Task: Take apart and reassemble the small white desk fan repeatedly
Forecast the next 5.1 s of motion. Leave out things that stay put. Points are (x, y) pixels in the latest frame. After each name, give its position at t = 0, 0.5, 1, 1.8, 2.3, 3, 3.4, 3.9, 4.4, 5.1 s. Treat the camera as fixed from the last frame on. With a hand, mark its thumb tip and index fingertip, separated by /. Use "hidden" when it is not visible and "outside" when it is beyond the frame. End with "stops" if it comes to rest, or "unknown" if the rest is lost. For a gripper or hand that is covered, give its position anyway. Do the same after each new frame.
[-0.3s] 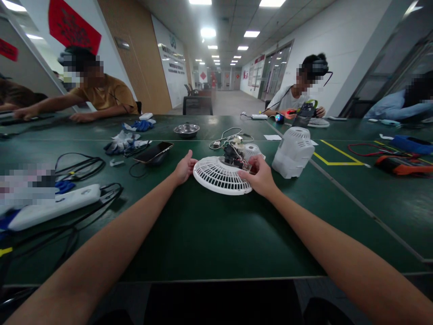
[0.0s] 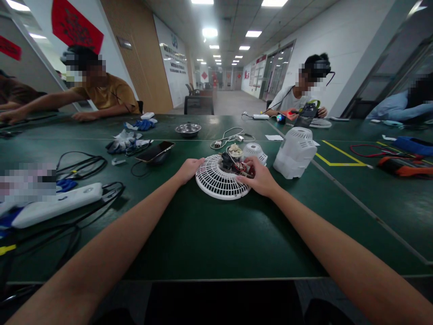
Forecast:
white round fan grille with motor: (223, 176) (225, 177) (225, 177) (224, 181) (223, 181) (223, 192) (223, 192) (223, 192) (222, 192) (226, 191)
white vented motor cover: (254, 153) (255, 155) (254, 156) (233, 151) (232, 156) (233, 165) stops
left hand: (207, 159)/(204, 167) (209, 159)/(205, 169) (208, 159)/(207, 166) (208, 159)/(206, 168) (207, 159)/(207, 156) (223, 174)/(222, 164) (224, 178)/(223, 164) (226, 178)/(223, 165) (223, 180)/(223, 162) (229, 187)/(227, 147)
right hand: (238, 176)/(244, 164) (256, 167)/(265, 148) (255, 168)/(264, 149) (239, 167)/(248, 144) (239, 174)/(243, 148) (237, 180)/(240, 151) (237, 179)/(239, 150) (236, 180)/(239, 151) (235, 181)/(239, 148) (239, 185)/(235, 151)

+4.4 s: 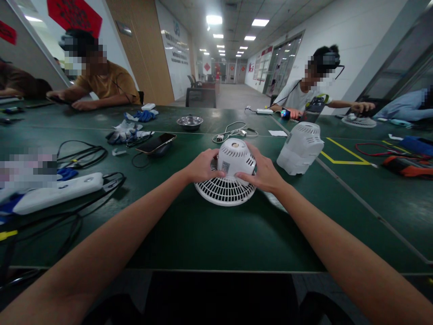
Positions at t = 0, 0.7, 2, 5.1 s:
left hand: (226, 174)/(226, 155) (232, 181)/(231, 140) (229, 187)/(230, 143) (230, 186)/(230, 143)

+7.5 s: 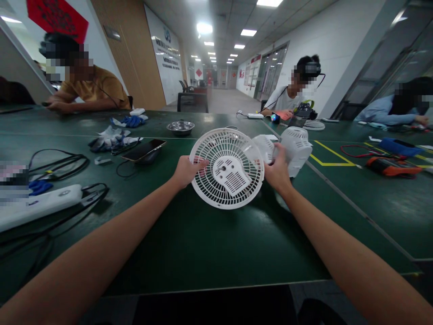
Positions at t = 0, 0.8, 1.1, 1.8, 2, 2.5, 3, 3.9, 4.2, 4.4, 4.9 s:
white round fan grille with motor: (227, 168) (214, 163) stops
stack of white motor covers: (296, 150) (291, 149) (297, 142) (287, 148) (300, 129) (269, 145) (294, 145) (297, 149) (296, 149) (292, 151) (292, 151)
left hand: (208, 161)/(205, 163) (199, 160)/(198, 161) stops

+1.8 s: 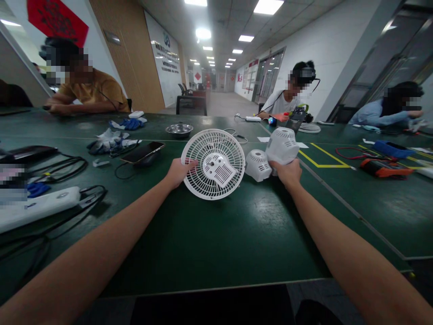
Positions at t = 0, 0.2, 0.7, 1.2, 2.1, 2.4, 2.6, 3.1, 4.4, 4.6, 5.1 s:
white round fan grille with motor: (213, 164) (214, 165) (214, 164) (214, 165) (215, 164) (214, 164) (214, 164) (215, 164) (215, 165) (214, 163) (224, 160)
stack of white motor covers: (282, 150) (293, 132) (264, 148) (287, 147) (289, 152) (287, 151) (282, 153) stops
white vented motor cover: hidden hidden hidden hidden (302, 136) (301, 137) (301, 136) (300, 132) (250, 161) stops
left hand: (198, 161)/(196, 163) (198, 162)/(197, 162) (198, 162)/(197, 162) (198, 162)/(197, 162) (198, 162)/(197, 162) (198, 162)/(197, 162) (198, 162)/(197, 162) (198, 162)/(197, 162) (199, 160)/(197, 162) (197, 158)/(196, 161) (182, 148)/(198, 166)
right hand: (271, 162)/(288, 159) (277, 149)/(296, 148) (259, 158)/(274, 154) (282, 156)/(300, 150) (294, 148)/(313, 141) (292, 148)/(313, 140) (293, 148)/(314, 140) (290, 150)/(317, 136) (236, 168)/(227, 179) (236, 167)/(224, 174) (247, 163)/(249, 169)

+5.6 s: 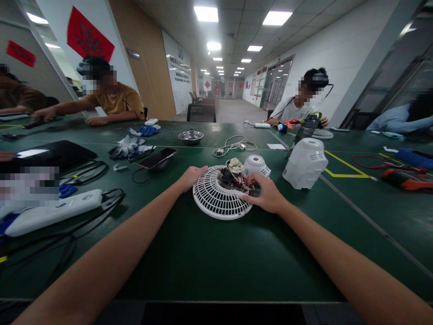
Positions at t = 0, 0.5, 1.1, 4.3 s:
white vented motor cover: (257, 167) (256, 167) (257, 168) (237, 171)
right hand: (243, 195)/(250, 187) (258, 176)/(264, 160) (255, 181)/(264, 160) (219, 200)/(216, 184)

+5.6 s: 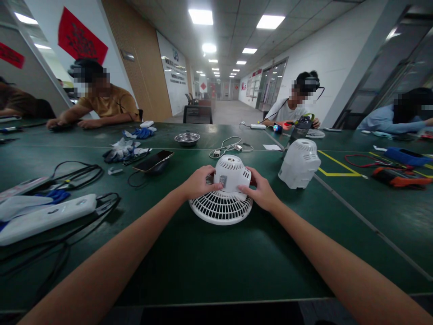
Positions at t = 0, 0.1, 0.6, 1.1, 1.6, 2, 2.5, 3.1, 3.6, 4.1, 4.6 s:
white round fan grille with motor: (221, 202) (221, 202) (221, 202) (224, 195) (226, 199) (225, 200) (223, 200) (224, 196) (225, 191) (229, 174) (228, 178)
white vented motor cover: (232, 175) (232, 175) (231, 176) (233, 175) (229, 175) (228, 175) (227, 175) (232, 175) (236, 172) (242, 173) (244, 174)
left hand: (224, 186)/(221, 177) (224, 187)/(222, 176) (224, 189)/(222, 174) (219, 181)/(221, 167) (225, 196)/(224, 156) (224, 197)/(224, 161) (221, 202)/(224, 161) (217, 175)/(215, 155) (204, 166)/(207, 168) (209, 167)/(210, 166) (214, 171)/(212, 172)
right hand: (238, 187)/(241, 169) (238, 189)/(241, 168) (235, 189)/(240, 168) (240, 188)/(246, 160) (240, 195)/(239, 163) (240, 195)/(237, 164) (240, 195)/(237, 164) (233, 197)/(243, 160) (242, 191)/(247, 161) (251, 171)/(238, 175) (249, 172)/(245, 166)

